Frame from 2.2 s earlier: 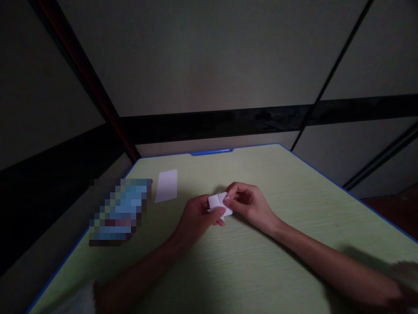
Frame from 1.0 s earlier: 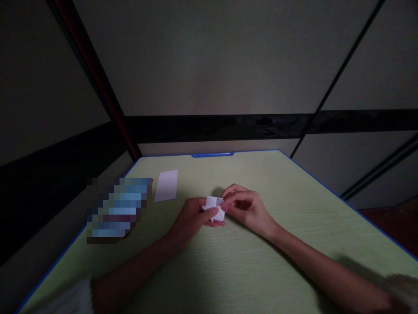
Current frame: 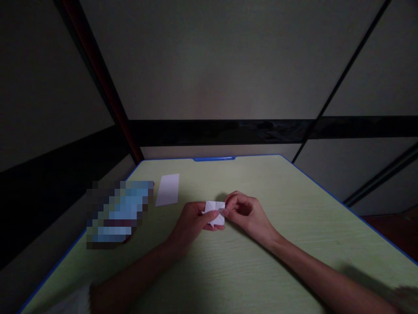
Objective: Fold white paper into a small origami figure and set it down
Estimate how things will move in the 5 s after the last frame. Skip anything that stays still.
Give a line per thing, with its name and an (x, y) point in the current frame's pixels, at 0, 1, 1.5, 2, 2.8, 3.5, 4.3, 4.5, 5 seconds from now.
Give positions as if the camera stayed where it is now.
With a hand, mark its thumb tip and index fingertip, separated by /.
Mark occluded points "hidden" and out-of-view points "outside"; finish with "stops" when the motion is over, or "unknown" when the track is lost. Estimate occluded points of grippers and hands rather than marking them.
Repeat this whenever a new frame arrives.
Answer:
left hand: (222, 212)/(224, 212) (223, 212)/(224, 215) (225, 217)/(228, 223) (225, 219)/(225, 230) (222, 210)/(226, 220) (224, 218)/(224, 224) (227, 218)/(226, 226) stops
right hand: (221, 213)/(228, 214) (224, 214)/(230, 216) (220, 214)/(227, 224) (223, 214)/(231, 227) (223, 208)/(230, 219) (227, 216)/(222, 217) (224, 214)/(224, 217) (224, 212)/(225, 216) (222, 211)/(227, 213)

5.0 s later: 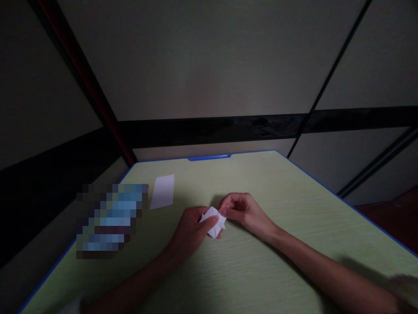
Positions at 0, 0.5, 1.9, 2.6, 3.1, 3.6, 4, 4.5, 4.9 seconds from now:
folded white origami paper: (214, 222) (215, 225) (215, 223) (213, 219) (213, 221) (211, 218) (210, 215) (217, 220) (215, 213)
left hand: (221, 216)/(222, 228) (223, 219)/(223, 231) (225, 219)/(223, 229) (221, 216)/(221, 223) (222, 216)/(221, 224) (219, 213)/(220, 221) (217, 209)/(218, 217) (222, 214)/(223, 225) (218, 210)/(214, 223)
right hand: (218, 211)/(223, 213) (219, 217)/(231, 229) (222, 214)/(226, 224) (227, 199)/(226, 208) (218, 210)/(221, 212) (224, 194)/(226, 199) (220, 199)/(222, 202) (220, 209)/(229, 224) (218, 209)/(226, 219)

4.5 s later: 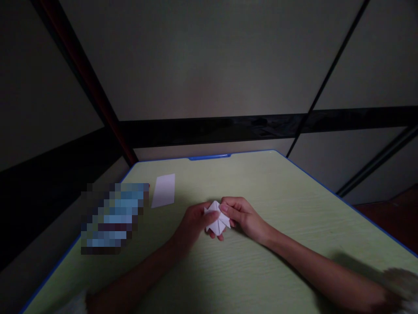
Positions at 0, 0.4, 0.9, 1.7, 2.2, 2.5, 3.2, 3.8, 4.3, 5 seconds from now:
folded white origami paper: (217, 217) (216, 210) (214, 209) (214, 218) (215, 202) (215, 210) (214, 210) (217, 208) (216, 216) (216, 202)
left hand: (222, 211)/(223, 222) (218, 208)/(214, 220) (215, 207)/(211, 221) (219, 211)/(217, 221) (201, 191)/(214, 208) (207, 195)/(213, 201) (212, 205)/(206, 197) (218, 210)/(211, 204) (213, 207)/(212, 208) (207, 196)/(215, 211)
right hand: (220, 206)/(229, 221) (218, 206)/(226, 216) (217, 205)/(224, 217) (215, 220)/(223, 226) (219, 204)/(221, 203) (221, 211)/(221, 207) (216, 207)/(220, 207) (218, 201)/(224, 204) (215, 209)/(218, 209) (221, 201)/(225, 205)

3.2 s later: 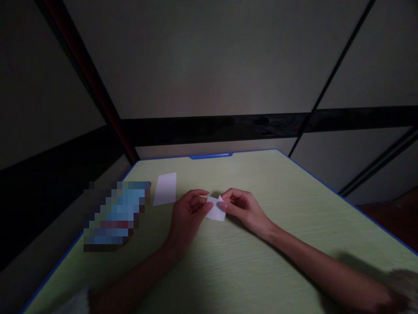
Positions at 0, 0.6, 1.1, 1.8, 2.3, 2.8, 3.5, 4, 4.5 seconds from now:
left hand: (214, 204)/(209, 196) (221, 208)/(214, 203) (215, 205)/(214, 207) (210, 194)/(217, 210) (217, 204)/(213, 214) (220, 209)/(219, 218) (218, 206)/(215, 216) (213, 199)/(212, 212) (220, 211)/(220, 222)
right hand: (219, 206)/(223, 205) (221, 200)/(226, 203) (217, 208)/(221, 208) (223, 200)/(227, 204) (222, 204)/(227, 210) (222, 202)/(226, 209) (219, 211)/(227, 217) (220, 205)/(226, 212) (222, 200)/(226, 208)

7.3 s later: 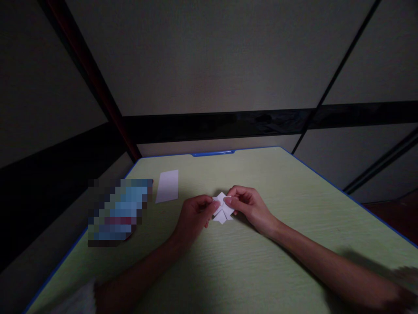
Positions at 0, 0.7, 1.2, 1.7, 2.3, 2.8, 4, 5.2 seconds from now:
folded white origami paper: (222, 208) (218, 199) (216, 202) (220, 201) (220, 201) (220, 202) (219, 190) (221, 203)
left hand: (220, 203)/(215, 216) (216, 199)/(211, 213) (214, 197)/(213, 204) (217, 201)/(211, 211) (217, 201)/(211, 211) (218, 202)/(212, 211) (210, 191)/(213, 195) (222, 209)/(222, 208)
right hand: (224, 199)/(229, 205) (224, 199)/(229, 200) (219, 209)/(223, 206) (224, 199)/(227, 201) (224, 198)/(228, 201) (224, 199)/(229, 202) (227, 194)/(226, 196) (224, 197)/(228, 202)

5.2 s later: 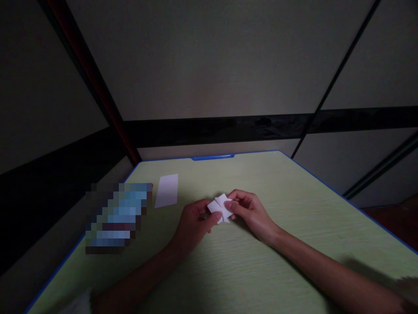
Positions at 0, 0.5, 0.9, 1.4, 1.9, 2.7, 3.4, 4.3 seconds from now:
left hand: (221, 215)/(221, 214) (222, 215)/(223, 215) (218, 210)/(216, 215) (210, 198)/(212, 202) (216, 205)/(214, 202) (217, 209)/(215, 202) (219, 211)/(218, 204) (220, 213)/(214, 201)
right hand: (224, 203)/(227, 207) (226, 201)/(228, 207) (224, 205)/(225, 206) (228, 205)/(223, 202) (224, 218)/(219, 207) (219, 215)/(218, 214) (219, 207)/(226, 212) (218, 213)/(222, 211)

